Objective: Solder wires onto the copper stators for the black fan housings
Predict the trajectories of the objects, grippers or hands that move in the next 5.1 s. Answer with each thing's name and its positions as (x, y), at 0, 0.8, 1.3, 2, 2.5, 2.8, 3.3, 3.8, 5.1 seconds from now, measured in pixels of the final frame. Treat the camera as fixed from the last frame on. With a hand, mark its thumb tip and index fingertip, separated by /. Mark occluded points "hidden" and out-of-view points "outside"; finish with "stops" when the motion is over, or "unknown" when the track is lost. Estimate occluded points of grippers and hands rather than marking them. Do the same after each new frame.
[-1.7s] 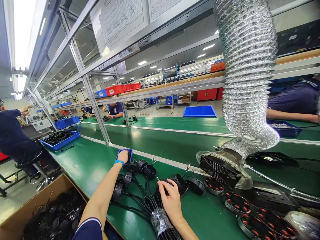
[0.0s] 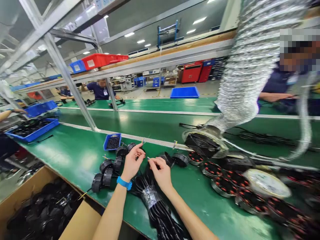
left hand: (145, 155)/(143, 145) (145, 156)/(142, 144) (143, 159)/(144, 147) (145, 163)/(147, 152) (149, 162)/(147, 151) (145, 157)/(144, 155) (146, 155)/(145, 154) (149, 157)/(147, 158) (142, 148)/(140, 142)

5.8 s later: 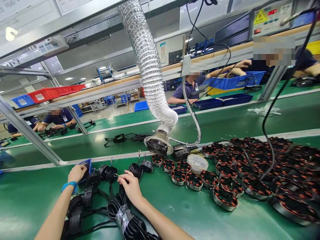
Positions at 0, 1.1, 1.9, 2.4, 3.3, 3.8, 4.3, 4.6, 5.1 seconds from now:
round black fan housing: (111, 174) (111, 174) (121, 177) (123, 177) (115, 171) (103, 171) stops
left hand: (85, 169)/(86, 171) (114, 174)/(114, 175) (118, 171)/(117, 171) (125, 169)/(123, 163) (112, 172)/(113, 174) (95, 169)/(96, 169) (90, 169)/(88, 169) (86, 168)/(86, 168) (82, 169)/(83, 170)
right hand: (120, 177)/(117, 182) (119, 176)/(116, 181) (122, 174)/(120, 172) (126, 171)/(122, 171) (120, 177)/(118, 169) (113, 186)/(109, 184) (112, 188)/(110, 189) (111, 187)/(106, 189) (112, 185)/(110, 190)

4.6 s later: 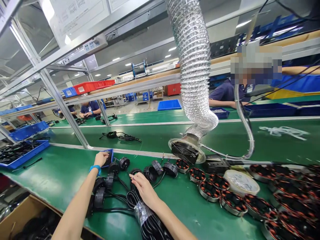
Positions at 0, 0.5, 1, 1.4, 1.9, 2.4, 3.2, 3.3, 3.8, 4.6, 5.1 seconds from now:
left hand: (108, 156)/(108, 156) (105, 156)/(106, 157) (106, 158)/(107, 156) (112, 155)/(112, 155) (127, 173)/(126, 169) (127, 174)/(126, 170) (130, 178)/(130, 172) (131, 178)/(130, 172) (127, 170)/(126, 162) (128, 173)/(128, 166) (126, 171)/(124, 162)
right hand: (132, 179)/(127, 179) (133, 178)/(131, 181) (133, 177)/(131, 178) (133, 177)/(132, 182) (135, 178)/(133, 182) (134, 179)/(132, 182) stops

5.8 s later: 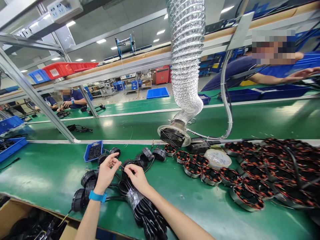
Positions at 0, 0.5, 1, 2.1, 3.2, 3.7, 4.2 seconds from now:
round black fan housing: (128, 163) (128, 163) (128, 163) (128, 163) (128, 163) (124, 160) (120, 150)
left hand: (120, 161)/(118, 153) (121, 162)/(119, 155) (121, 165)/(122, 167) (119, 162)/(117, 160) (125, 162)/(122, 154) (120, 162)/(117, 155) (119, 161)/(118, 156)
right hand: (125, 168)/(125, 175) (125, 168)/(125, 175) (126, 168)/(125, 174) (126, 169)/(125, 175) (128, 167)/(126, 159) (126, 158)/(123, 153) (120, 143)/(119, 139)

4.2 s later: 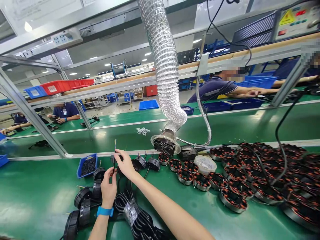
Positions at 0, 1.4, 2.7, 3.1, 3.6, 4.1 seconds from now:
round black fan housing: (115, 162) (122, 168) stops
left hand: (115, 173)/(114, 168) (92, 162)/(92, 165) (89, 162)/(90, 163) (89, 164)/(89, 163) (86, 163)/(87, 163) (104, 168)/(104, 167)
right hand: (116, 154)/(115, 150) (128, 175)/(124, 175) (128, 183)/(125, 183) (128, 183)/(125, 184) (129, 180)/(126, 180) (129, 180)/(127, 183)

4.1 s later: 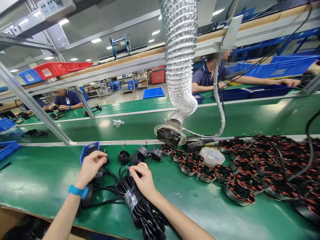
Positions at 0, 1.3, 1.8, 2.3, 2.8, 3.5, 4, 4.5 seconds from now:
left hand: (105, 157)/(105, 155) (128, 168)/(127, 165) (124, 164)/(122, 158) (125, 163)/(123, 156) (127, 165)/(128, 159) (124, 162)/(123, 152) stops

